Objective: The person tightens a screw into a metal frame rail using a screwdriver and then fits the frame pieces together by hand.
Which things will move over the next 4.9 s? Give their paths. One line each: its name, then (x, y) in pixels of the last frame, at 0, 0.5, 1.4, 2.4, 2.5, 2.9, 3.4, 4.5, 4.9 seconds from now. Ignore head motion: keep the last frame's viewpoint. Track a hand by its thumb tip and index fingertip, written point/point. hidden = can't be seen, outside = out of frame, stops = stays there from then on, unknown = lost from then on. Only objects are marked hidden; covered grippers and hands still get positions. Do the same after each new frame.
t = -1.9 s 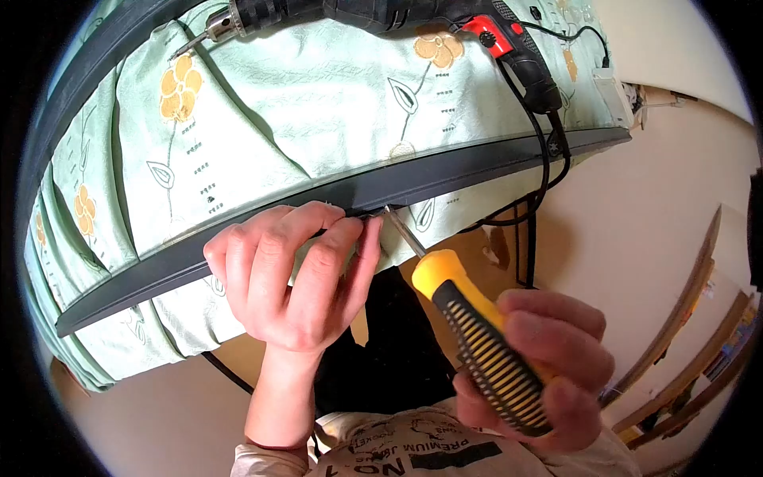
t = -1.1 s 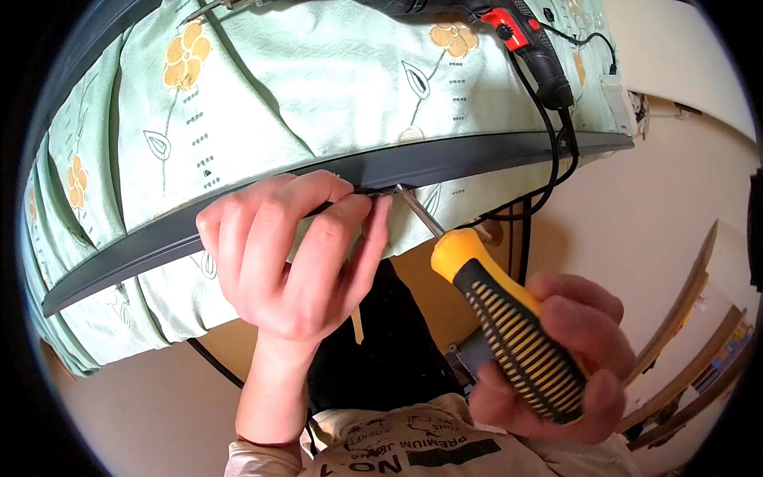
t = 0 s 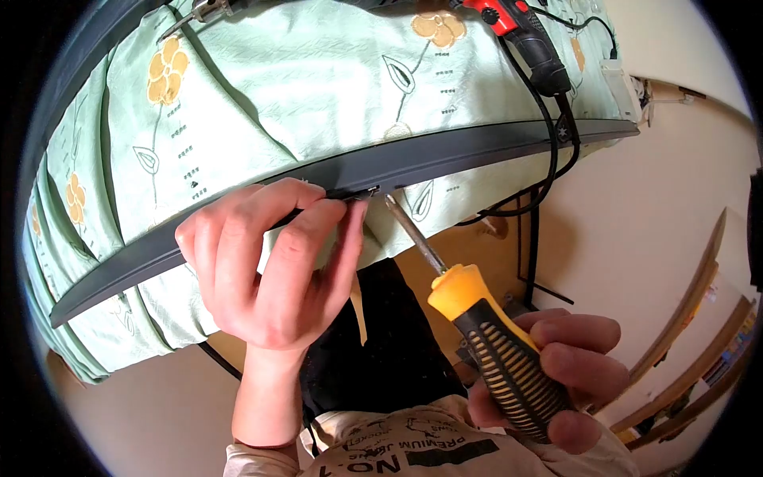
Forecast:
yellow and black screwdriver: (477, 322) (526, 291) (470, 225) (472, 253) (480, 255) (532, 273) (533, 203) (507, 185) (525, 222)
long dark grey metal frame rail: (343, 174) (342, 178) (328, 180) (331, 184) (332, 184) (332, 183) (318, 181) stops
small silver screw: (374, 188) (374, 188) (374, 188) (340, 176) (343, 176) (366, 193) (359, 221) (239, 192) (251, 187)
slim black latch piece: (320, 203) (314, 206) (290, 205) (287, 208) (288, 207) (290, 206) hidden hidden hidden
left hand: (337, 205)/(327, 209) (298, 226)/(314, 210) (279, 228)/(291, 200) (285, 235)/(288, 205) (286, 236)/(290, 206) (292, 238)/(290, 207) (352, 268)/(301, 189) (245, 205)/(213, 170) (264, 207)/(226, 178)
right hand: (461, 396)/(552, 433) (479, 306)/(542, 266) (398, 249)/(448, 177) (505, 421)/(666, 255) (504, 415)/(664, 245) (588, 431)/(666, 246) (663, 223)/(621, 147) (691, 236)/(621, 100) (714, 268)/(676, 117)

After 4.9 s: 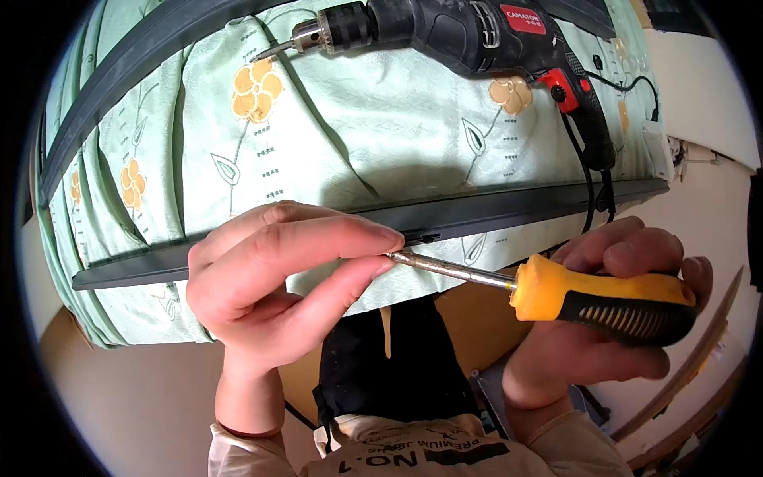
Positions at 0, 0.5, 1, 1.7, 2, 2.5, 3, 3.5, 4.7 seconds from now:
yellow and black screwdriver: (560, 295) (557, 250) (558, 209) (556, 191) (555, 189) (554, 186) (554, 187) (556, 182) (553, 180)
small silver screw: (389, 254) (397, 251) (423, 215) (408, 172) (404, 167) (401, 166) (397, 167) (396, 159) (392, 162)
slim black latch piece: hidden hidden (374, 245) (387, 239) (391, 239) (396, 236) (389, 241) (386, 236) (385, 232)
left hand: (380, 259)/(359, 238) (387, 253)/(382, 230) (383, 261)/(356, 204) (368, 247)/(378, 240) (365, 250)/(378, 239) (368, 241)/(381, 240) (374, 240)/(373, 235) (380, 226)/(373, 220) (373, 216)/(371, 216)
right hand: (683, 343)/(680, 236) (654, 279)/(640, 184) (640, 239)/(617, 169) (640, 237)/(617, 190) (641, 237)/(618, 195) (639, 236)/(609, 201) (641, 234)/(615, 196) (640, 237)/(609, 197) (641, 232)/(612, 189)

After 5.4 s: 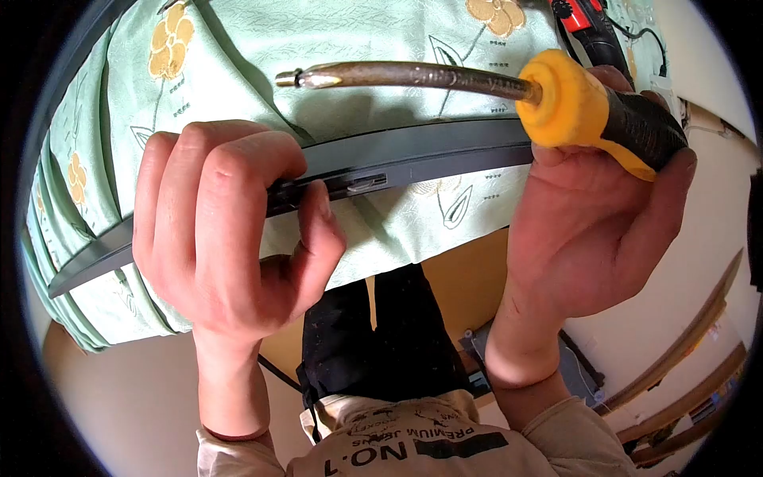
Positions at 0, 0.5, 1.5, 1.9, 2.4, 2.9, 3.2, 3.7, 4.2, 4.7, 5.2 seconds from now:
yellow and black screwdriver: (564, 103) (566, 86) (556, 334) (548, 324) (533, 317) (439, 390) (431, 386) (418, 370) (404, 362) (422, 366) (419, 378)
long dark grey metal frame rail: (343, 163) (348, 158) (329, 153) (327, 153) (321, 156) (321, 153) stops
small silver screw: (287, 79) (274, 64) (396, 189) (383, 173) (387, 171) (347, 167) (375, 160) (381, 164) (377, 164) (366, 162) (334, 147)
slim black latch piece: (304, 190) (298, 179) (295, 182) (296, 186) (303, 186) (304, 180) (298, 178) stops
left hand: (293, 179)/(281, 159) (290, 164)/(271, 153) (280, 171)/(259, 157) (280, 173)/(255, 155) (282, 177)/(259, 158) (292, 174)/(261, 153) (299, 168)/(272, 152) (289, 171)/(259, 152) (289, 171)/(258, 153) (287, 173)/(257, 154) (301, 168)/(270, 151)
right hand: (691, 199)/(672, 115) (690, 182)/(665, 91) (621, 389)/(688, 312) (658, 404)/(666, 339) (664, 360)/(607, 297) unknown

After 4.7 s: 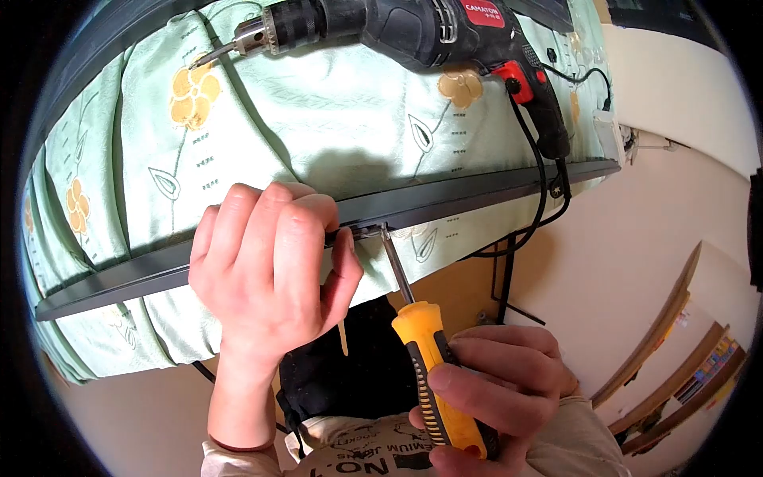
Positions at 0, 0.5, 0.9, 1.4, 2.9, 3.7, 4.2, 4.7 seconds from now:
yellow and black screwdriver: (427, 345) (434, 339) (436, 342) (431, 343) (479, 265) (505, 197) (494, 164) (485, 161)
long dark grey metal frame rail: (346, 215) (344, 215) (344, 215) (345, 215) (344, 217) (289, 241) (300, 238) (297, 237)
small silver screw: (384, 227) (380, 225) (378, 228) (378, 228) (375, 223) (338, 197) (340, 180) (338, 200)
left hand: (321, 229)/(310, 219) (332, 226)/(318, 217) (331, 228)/(317, 222) (330, 226)/(320, 217) (318, 227)/(308, 213) (330, 246)/(342, 203) (328, 247)/(337, 210) (335, 239)/(345, 194)
right hand: (405, 423)/outside (408, 415)/(464, 451) (415, 425)/(474, 460) (409, 422)/(467, 466) (542, 343)/(662, 239) (597, 224)/(599, 142) (576, 163)/(577, 104) (574, 147)/(556, 97)

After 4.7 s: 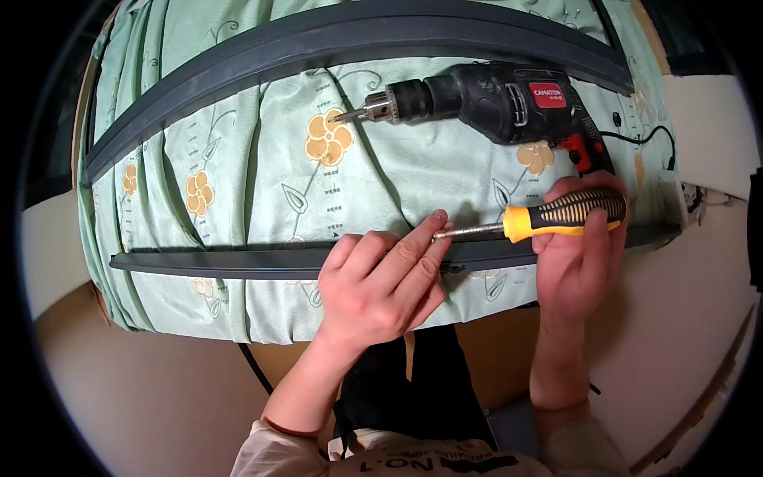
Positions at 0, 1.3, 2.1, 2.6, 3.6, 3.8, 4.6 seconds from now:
yellow and black screwdriver: (536, 219) (510, 194) (511, 189) (507, 189) (511, 185) stops
long dark grey metal frame rail: (399, 258) (416, 263) stops
small silver screw: (434, 236) (433, 246) (434, 243) (429, 243) stops
left hand: (426, 265)/(439, 233) (412, 271)/(434, 235) (416, 271)/(432, 232) (416, 267)/(439, 234) (414, 270)/(434, 229) (414, 269)/(431, 229) (418, 266)/(434, 229)
right hand: (599, 210)/(593, 169) (584, 186)/(549, 141) (586, 190)/(557, 140) (587, 188)/(562, 136) (590, 194)/(572, 131) (588, 195)/(570, 130) (590, 198)/(579, 126)

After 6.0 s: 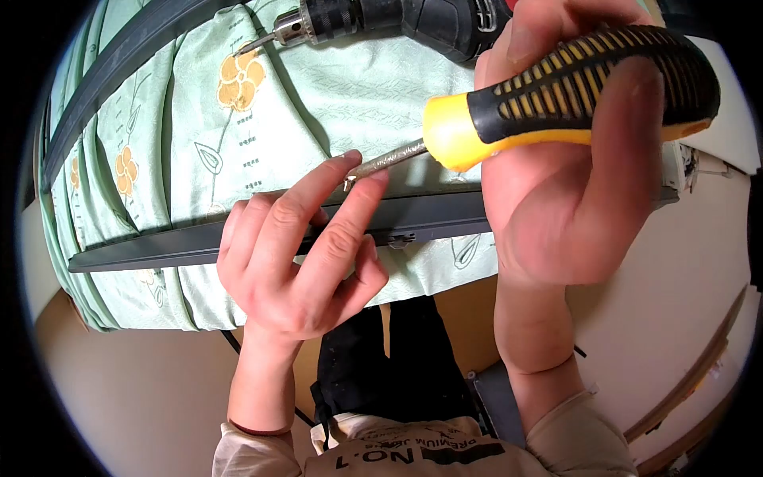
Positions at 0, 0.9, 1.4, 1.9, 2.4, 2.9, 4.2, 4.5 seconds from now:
yellow and black screwdriver: (491, 119) (484, 119) (497, 98) (507, 90) (487, 92) (475, 105) (488, 86) (483, 89)
right hand: (652, 144)/(615, 25) (671, 137)/(641, 21) unknown

